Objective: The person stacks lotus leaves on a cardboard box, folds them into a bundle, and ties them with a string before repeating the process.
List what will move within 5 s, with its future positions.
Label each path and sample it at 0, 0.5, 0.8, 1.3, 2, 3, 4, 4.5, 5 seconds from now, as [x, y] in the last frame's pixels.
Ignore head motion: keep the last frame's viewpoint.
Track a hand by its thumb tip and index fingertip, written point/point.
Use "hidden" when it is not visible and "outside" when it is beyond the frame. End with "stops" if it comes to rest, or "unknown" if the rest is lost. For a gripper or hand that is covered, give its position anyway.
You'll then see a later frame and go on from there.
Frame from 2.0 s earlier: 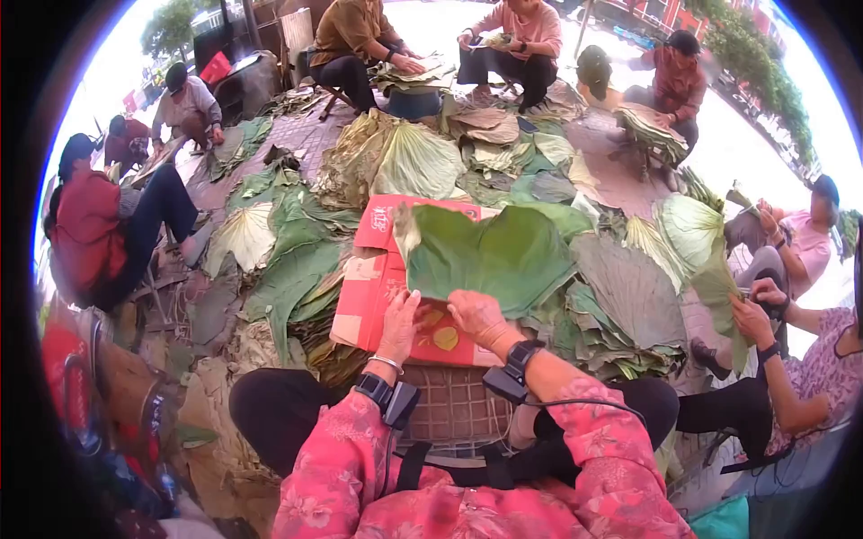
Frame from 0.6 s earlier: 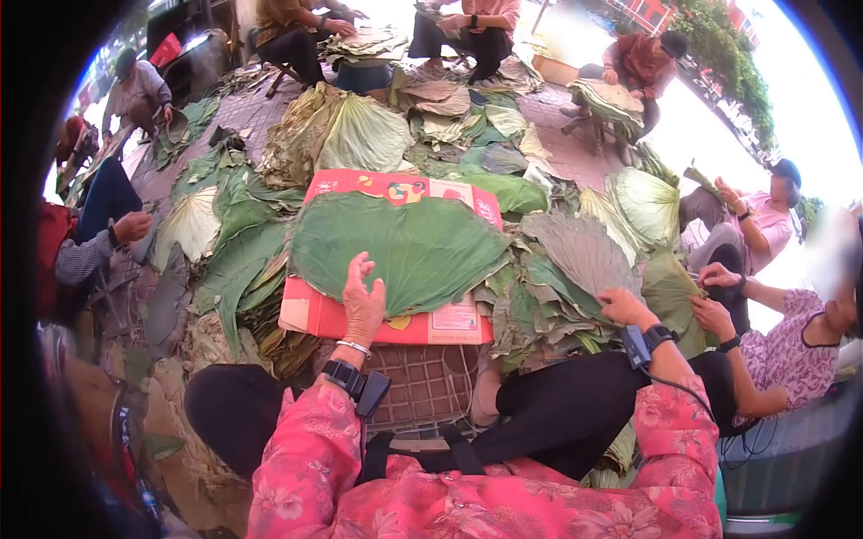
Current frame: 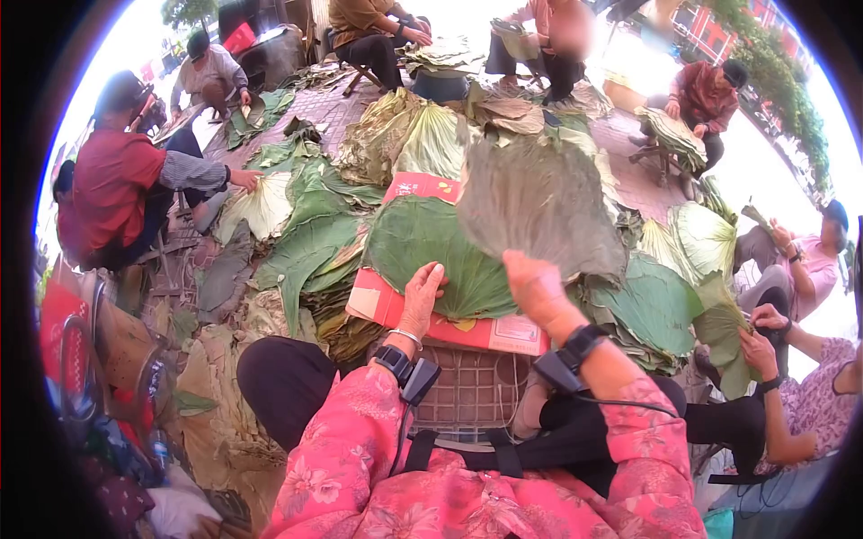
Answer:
gray-brown dried lotus leaf: [539, 209] [464, 242] [469, 246] [459, 245] [459, 245] [459, 245] [459, 245] [487, 202] [483, 199]
light green lotus leaf: [721, 330] [721, 330] [721, 330] [721, 330] [661, 295] [502, 231] [467, 261] [471, 254] [468, 250]
left hand: [441, 268]/[440, 264] [423, 270]/[422, 268] [410, 262]/[382, 243] [462, 312]/[458, 295] [457, 312]/[458, 294] [452, 285]/[439, 271] [412, 281]/[385, 256] [464, 308]/[464, 282] [459, 301]/[465, 288]
right hand: [517, 269]/[513, 266] [457, 314]/[452, 295] [448, 328]/[449, 301] [575, 325]/[571, 303] [674, 331]/[673, 327] [495, 262]/[495, 258] [527, 285]/[530, 274] [517, 292]/[517, 290] [525, 274]/[524, 270]

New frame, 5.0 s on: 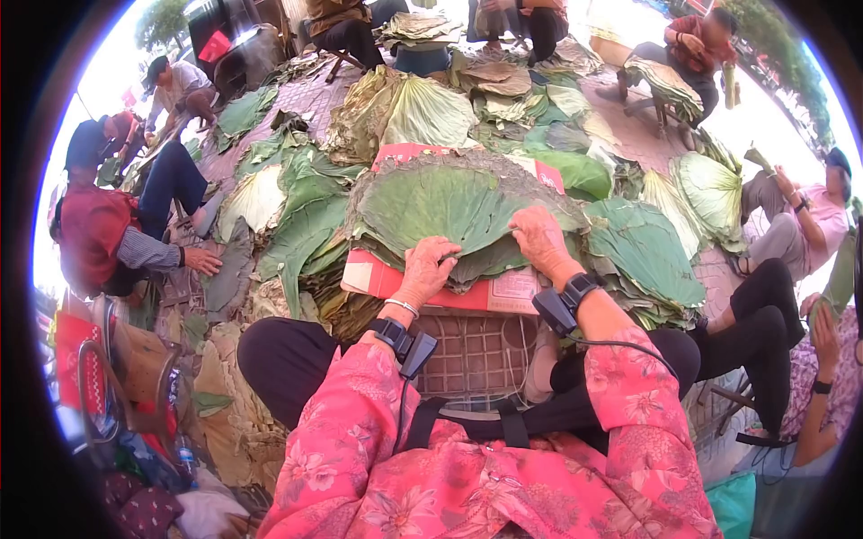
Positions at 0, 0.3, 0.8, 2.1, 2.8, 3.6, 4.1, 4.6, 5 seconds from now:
light green lotus leaf: [456, 212] [464, 215] [459, 214] [397, 203] [397, 217] [394, 210] [395, 208] hidden hidden
left hand: [452, 264]/[456, 250] [451, 269]/[458, 256] [453, 264]/[455, 251] [436, 233]/[414, 211] [346, 242]/[351, 266] [347, 214]/[343, 241] [357, 225]/[351, 234] [446, 222]/[440, 214] [439, 219]/[444, 212]
right hand: [517, 229]/[514, 225] [526, 269]/[526, 266] [512, 228]/[519, 229] [463, 238]/[463, 221] [425, 238]/[427, 210] stops

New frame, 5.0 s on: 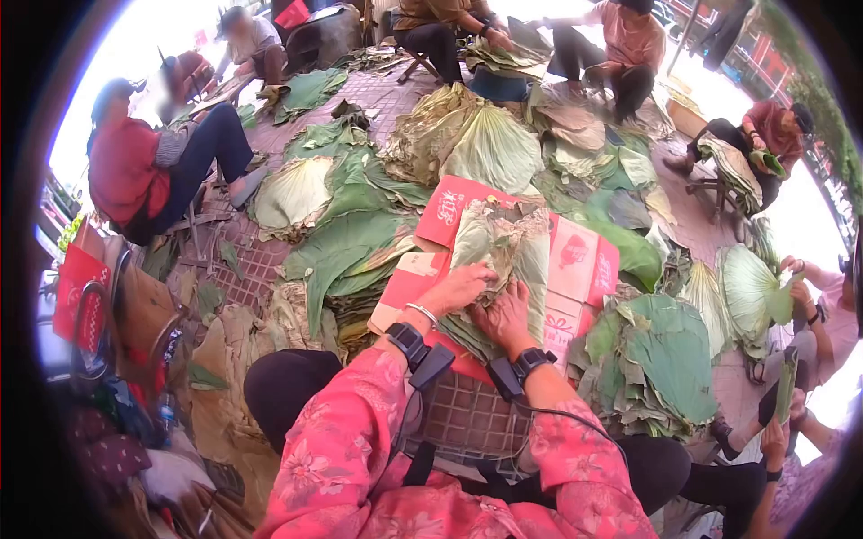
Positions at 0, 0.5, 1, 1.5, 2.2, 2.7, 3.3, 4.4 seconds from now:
left hand: [488, 288]/[494, 279] [478, 291]/[491, 280] [481, 297]/[497, 277] [488, 306]/[498, 278] [492, 306]/[500, 282] [460, 272]/[456, 251] [481, 311]/[470, 278] [492, 303]/[475, 272]
right hand: [472, 304]/[483, 274] [476, 302]/[486, 274] [513, 286]/[517, 270] [505, 270]/[517, 251] [532, 269]/[547, 248] [500, 290]/[507, 270] [519, 282]/[524, 262] [501, 295]/[502, 287]

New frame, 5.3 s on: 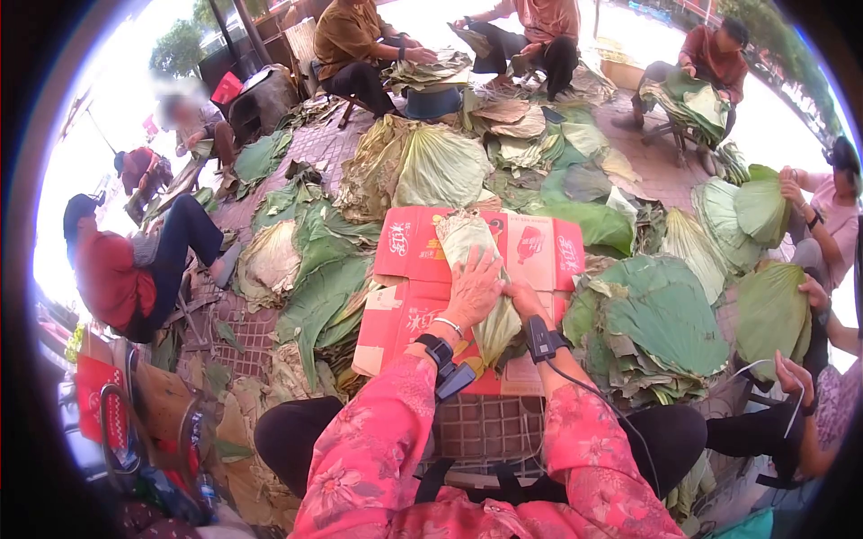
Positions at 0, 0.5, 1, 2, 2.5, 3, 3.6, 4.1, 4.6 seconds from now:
large green lotus leaf with pale underside: [481, 283] [482, 288] [473, 285] [475, 288] [442, 326] [389, 336] [382, 343] [380, 345] [420, 356]
white string: hidden hidden hidden hidden hidden hidden [492, 429] [509, 313] [539, 326]
left hand: [499, 281]/[498, 260] [499, 279]/[492, 265] [496, 278]/[492, 259] [475, 295]/[460, 289] [454, 327]/[450, 313] [383, 333]/[378, 314] [375, 335]/[378, 319] [351, 346]/[375, 325] [412, 383]/[434, 361]
right hand: [496, 284]/[489, 285] [515, 256]/[522, 248] [481, 320]/[501, 289] [480, 326]/[496, 295] [479, 378]/[480, 348] [531, 448]/[531, 441] [506, 446]/[511, 446] [519, 308]/[512, 313] [543, 314]/[537, 311]

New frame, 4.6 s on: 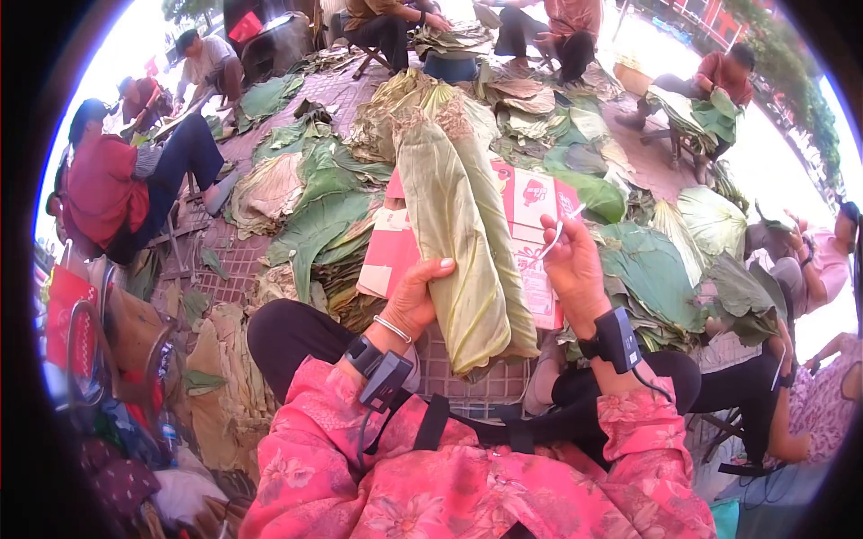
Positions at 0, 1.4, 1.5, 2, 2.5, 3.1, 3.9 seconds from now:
large green lotus leaf with pale underside: [458, 236] [481, 245] [482, 246] [490, 252] [498, 255] stops
white string: [560, 232] [500, 203] [473, 208] [474, 214] [477, 237] [485, 239] [506, 248]
left hand: [447, 261]/[466, 248] [478, 260]/[461, 236] [476, 254]/[464, 221] [494, 252]/[491, 251] [502, 248]/[509, 249] [507, 253]/[506, 250] [505, 248]/[497, 244]
right hand: [565, 221]/[558, 219] [506, 202]/[497, 209] [487, 200]/[478, 209] [471, 206]/[461, 218] [507, 239]/[505, 242] [507, 280]/[503, 277] [508, 254]/[504, 249]

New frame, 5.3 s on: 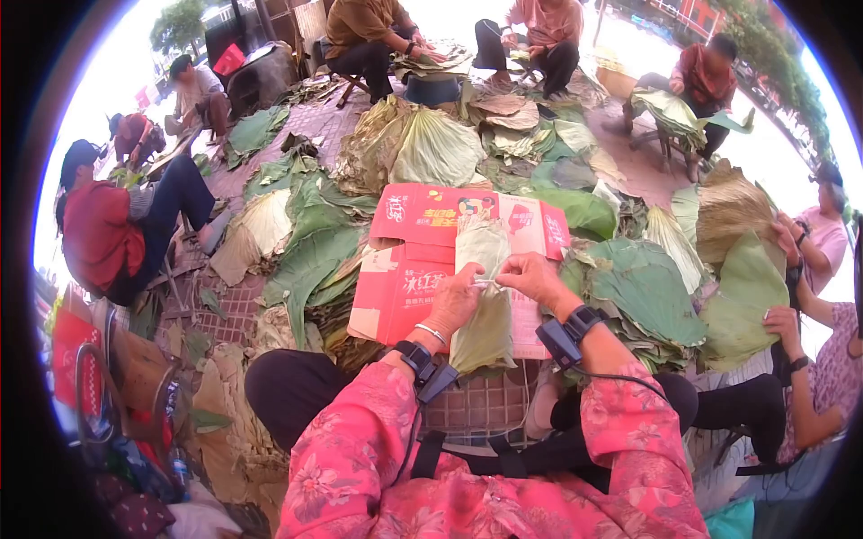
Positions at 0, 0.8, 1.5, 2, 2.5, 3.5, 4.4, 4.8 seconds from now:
large green lotus leaf with pale underside: [481, 291] [481, 291] [481, 291] [481, 291] [481, 291] [481, 291] [482, 274] [470, 264]
left hand: [481, 285]/[479, 279] [497, 296]/[494, 295] [492, 291]/[492, 290] [492, 295]/[492, 292] [488, 286]/[489, 280] [473, 296]/[473, 293] [462, 271]/[450, 245] [488, 298]/[462, 262]
right hand: [502, 281]/[505, 281] [508, 278]/[521, 288] [495, 285]/[493, 279] [495, 307]/[507, 305] [497, 292]/[494, 287] [507, 288]/[508, 286] [510, 252]/[528, 229] [468, 261]/[476, 235]

